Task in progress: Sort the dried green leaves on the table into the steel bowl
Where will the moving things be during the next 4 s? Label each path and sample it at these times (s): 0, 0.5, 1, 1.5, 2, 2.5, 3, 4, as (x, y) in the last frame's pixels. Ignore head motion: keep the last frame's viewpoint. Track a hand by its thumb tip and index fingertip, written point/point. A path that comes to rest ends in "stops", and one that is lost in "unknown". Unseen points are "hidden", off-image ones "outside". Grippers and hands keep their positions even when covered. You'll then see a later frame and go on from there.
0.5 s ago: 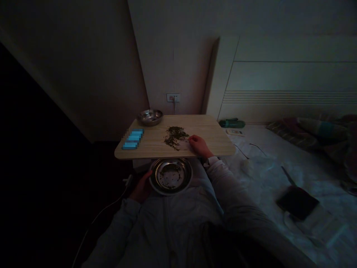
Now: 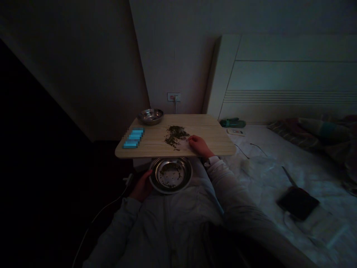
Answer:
clear plastic scraper: (183, 144) (181, 145) (179, 142) (179, 143) (178, 147) (177, 149) (177, 149) (181, 142)
right hand: (188, 142)/(186, 143) (188, 144)/(185, 144) (184, 141)/(182, 141) (184, 143)/(183, 143) (183, 144)/(181, 145) (182, 146)/(180, 147) (183, 148)/(180, 147) (186, 141)/(184, 141)

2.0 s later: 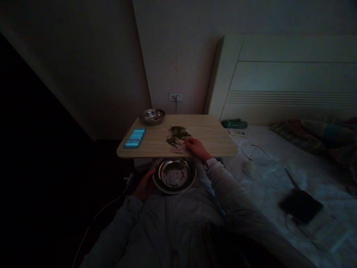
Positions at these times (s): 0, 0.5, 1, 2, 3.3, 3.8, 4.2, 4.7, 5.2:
clear plastic scraper: (179, 147) (178, 150) (178, 149) (182, 142) stops
right hand: (184, 145)/(182, 145) (184, 146)/(182, 147) (184, 148)/(181, 148) (187, 142)/(185, 141) stops

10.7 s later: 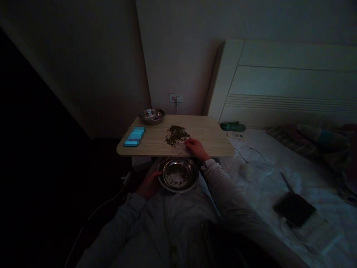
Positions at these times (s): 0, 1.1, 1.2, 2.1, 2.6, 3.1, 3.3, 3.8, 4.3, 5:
clear plastic scraper: (180, 147) (182, 138) (182, 138) (193, 148) (187, 152) (174, 144) (179, 143) (180, 136) (177, 140) (173, 139)
right hand: (184, 145)/(183, 146) (188, 141)/(185, 138) (188, 140)/(186, 137) (200, 146)/(198, 145) (194, 151)/(191, 149) (179, 145)/(176, 143) (184, 143)/(181, 141) (186, 137)/(184, 136) (182, 139)/(180, 138) (177, 141)/(173, 139)

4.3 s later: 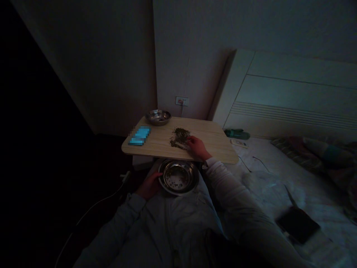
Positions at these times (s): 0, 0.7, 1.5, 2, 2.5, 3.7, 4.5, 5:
clear plastic scraper: (181, 143) (177, 141) (175, 146) (173, 152) (177, 157) (193, 149) (190, 155) (183, 147)
right hand: (186, 142)/(183, 140) (181, 143)/(177, 141) (180, 150)/(176, 147) (179, 153)/(175, 152) (184, 158)/(179, 157) (199, 149)/(199, 149) (198, 155)/(194, 154) (189, 148)/(186, 147)

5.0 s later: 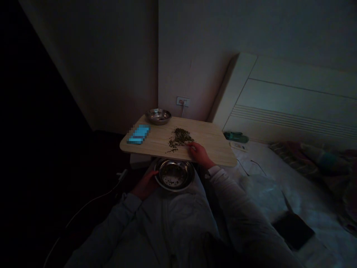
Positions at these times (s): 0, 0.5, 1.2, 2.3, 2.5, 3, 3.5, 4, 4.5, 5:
clear plastic scraper: (182, 147) (182, 139) (172, 147) (173, 148) (171, 149) (173, 148) (171, 149) (171, 150) stops
right hand: (188, 148)/(185, 147) (185, 140)/(185, 140) (176, 148)/(172, 146) (178, 149)/(174, 148) (177, 150)/(173, 149) (178, 149)/(174, 148) (176, 151)/(173, 149) (177, 151)/(173, 149) (176, 152)/(172, 151) (177, 154)/(173, 152)

